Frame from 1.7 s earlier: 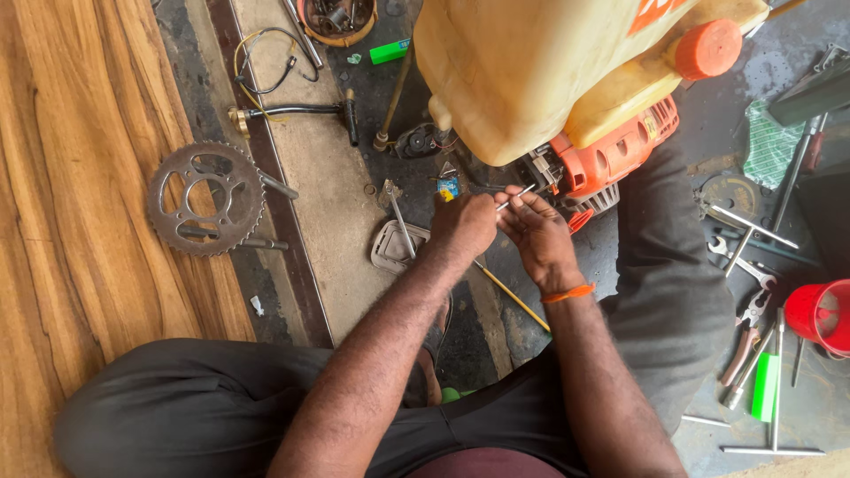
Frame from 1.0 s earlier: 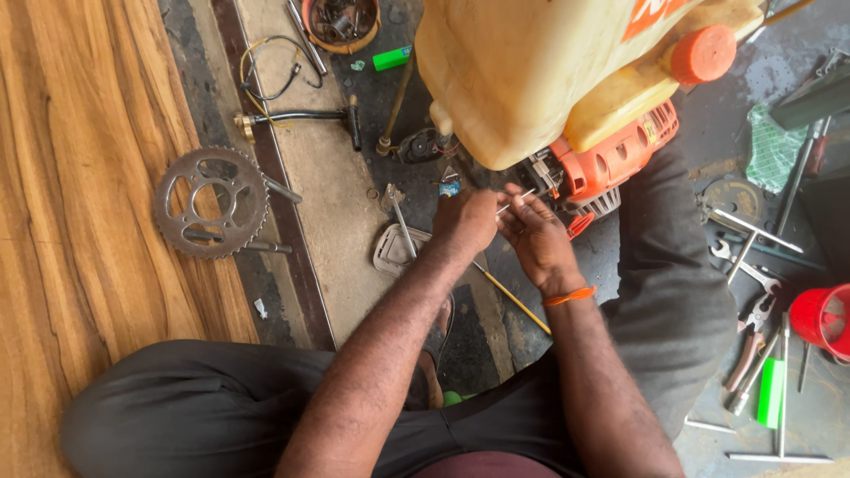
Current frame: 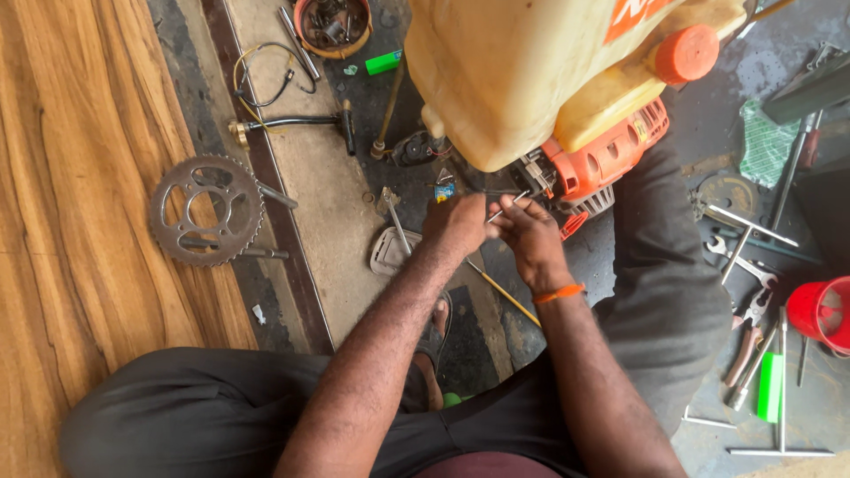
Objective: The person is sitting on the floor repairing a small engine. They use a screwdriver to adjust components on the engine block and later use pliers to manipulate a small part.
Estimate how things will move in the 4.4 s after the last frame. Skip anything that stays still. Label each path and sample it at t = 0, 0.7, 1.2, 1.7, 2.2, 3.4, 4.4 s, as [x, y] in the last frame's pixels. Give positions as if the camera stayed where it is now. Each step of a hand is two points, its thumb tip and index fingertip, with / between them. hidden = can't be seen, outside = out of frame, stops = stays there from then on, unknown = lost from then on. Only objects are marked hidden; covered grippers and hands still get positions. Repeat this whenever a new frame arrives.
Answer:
screwdriver with teal flag handle: [499, 212] [493, 231] [499, 220] [505, 298] [482, 234] [482, 199] [487, 223]
left hand: [492, 233]/[482, 221] [538, 174]/[523, 152] [541, 175]/[532, 168] [536, 173]/[517, 162] [508, 188]/[482, 188] [472, 209]/[470, 214] [477, 237]/[471, 238]
right hand: [507, 201]/[502, 199] [507, 212]/[506, 215] [504, 206]/[501, 215] [492, 269]/[506, 274] [499, 211]/[494, 218] [503, 188]/[493, 189] [501, 216]/[493, 212]

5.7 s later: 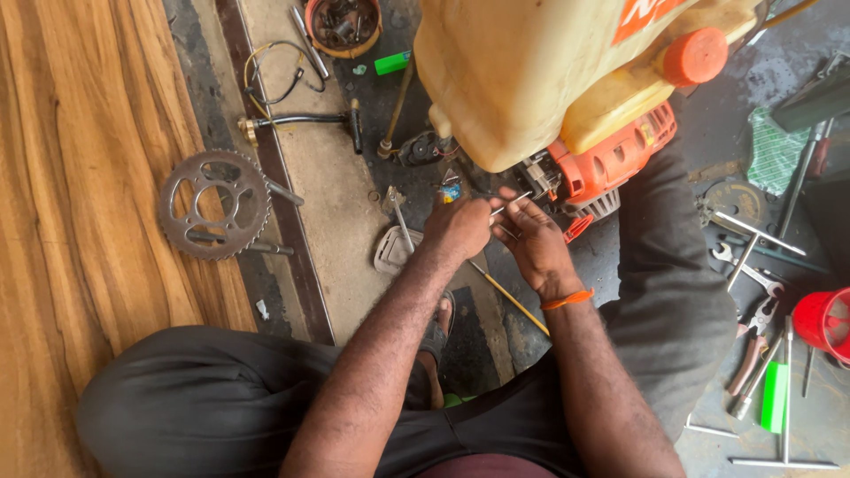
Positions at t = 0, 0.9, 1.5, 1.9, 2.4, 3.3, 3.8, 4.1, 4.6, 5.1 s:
screwdriver with teal flag handle: [502, 207] [494, 238] [536, 316] [541, 290] stops
metal carburetor: [539, 177] [539, 177] [529, 171] [514, 184] [511, 189] [507, 189] stops
left hand: [485, 220]/[483, 219] [552, 182]/[530, 151] [548, 172]/[518, 165] [530, 189]/[506, 165] [521, 205]/[496, 169] [499, 167]/[504, 162] [491, 168]/[496, 166] stops
right hand: [516, 211]/[507, 202] [506, 218]/[501, 218] [509, 262]/[523, 257] [536, 215]/[521, 217] [529, 191]/[514, 185] [526, 177]/[505, 173] [548, 167]/[506, 168] [511, 192]/[538, 171] [505, 200]/[524, 174] [507, 196]/[525, 171]

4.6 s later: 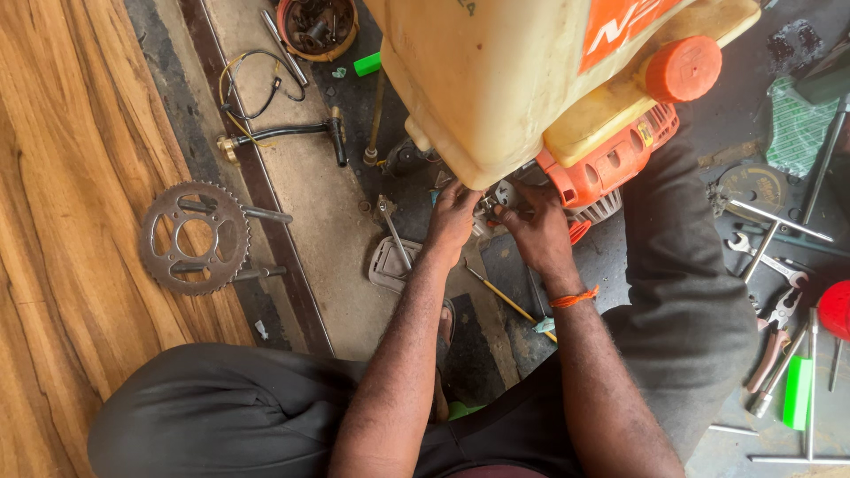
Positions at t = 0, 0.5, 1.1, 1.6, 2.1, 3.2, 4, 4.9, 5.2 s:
small gray plate with holes: [505, 193] [504, 191] [501, 194] [505, 193] [524, 244] [501, 278] stops
gray air filter base with orange choke lever: [481, 226] [479, 226] [478, 225] [478, 225] [482, 230] [481, 235] [467, 260] stops
left hand: [481, 182]/[486, 175] [481, 180]/[483, 169] [477, 181]/[482, 171] [477, 183]/[482, 177] [480, 187]/[485, 184] [480, 217]/[475, 199] [481, 189]/[488, 191] [489, 193]/[491, 187] [487, 189]/[490, 181]
right hand: [496, 212]/[516, 181] [497, 209]/[516, 180] [493, 204]/[512, 185] [494, 196]/[503, 183] [511, 239]/[534, 234] [516, 192]/[499, 203] [516, 198]/[497, 204] [511, 200]/[506, 196] [513, 195]/[509, 193]

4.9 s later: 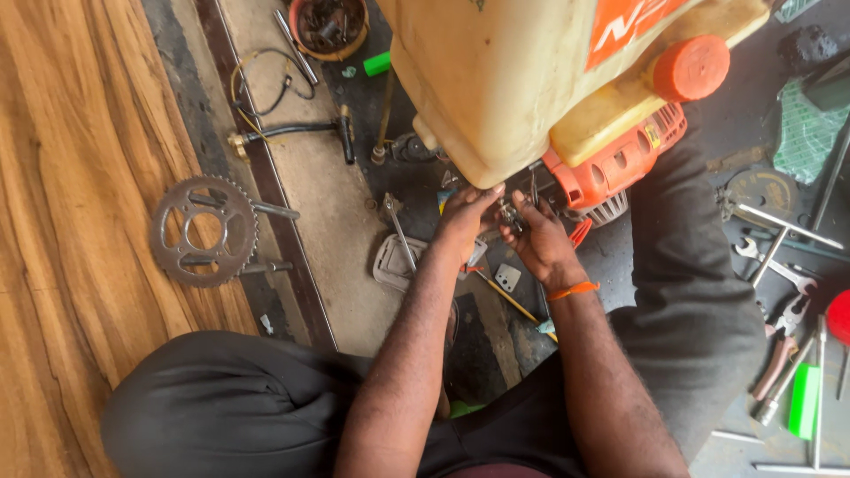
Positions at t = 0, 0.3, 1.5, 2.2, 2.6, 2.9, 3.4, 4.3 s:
left hand: [499, 188]/[501, 183] [497, 185]/[499, 176] [498, 181]/[503, 177] [503, 175]/[506, 176] [502, 173]/[507, 175] [506, 170]/[505, 171] [509, 173]/[506, 165] [508, 175]/[508, 173]
right hand: [520, 196]/[515, 193] [522, 191]/[518, 189] [528, 184]/[517, 183] stops

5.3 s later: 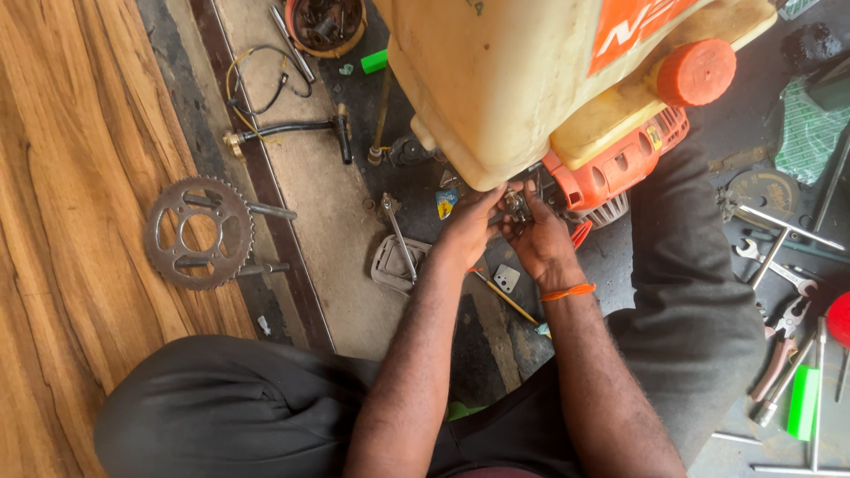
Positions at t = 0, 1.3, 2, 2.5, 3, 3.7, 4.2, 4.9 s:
left hand: [503, 185]/[517, 187] [505, 186]/[514, 186] [505, 185]/[514, 187] [499, 182]/[496, 180] [497, 184]/[503, 183] [503, 177]/[506, 177] stops

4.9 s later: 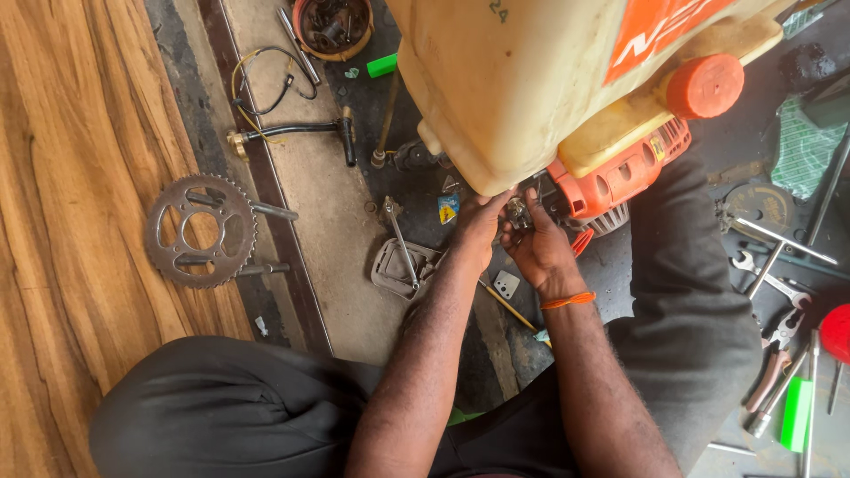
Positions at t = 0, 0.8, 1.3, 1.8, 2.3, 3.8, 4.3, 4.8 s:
left hand: [510, 188]/[513, 185] [506, 187]/[513, 186] [510, 189]/[515, 189] [508, 186]/[522, 188] [511, 190]/[519, 185] [509, 237]/[495, 208] [510, 239]/[499, 205] [509, 246]/[499, 219]
right hand: [532, 193]/[514, 197] [536, 189]/[513, 196] [535, 191]/[515, 197] [537, 192]/[516, 196] [538, 192]/[514, 198] [531, 231]/[546, 224] [500, 180]/[490, 175] [504, 186]/[495, 196]

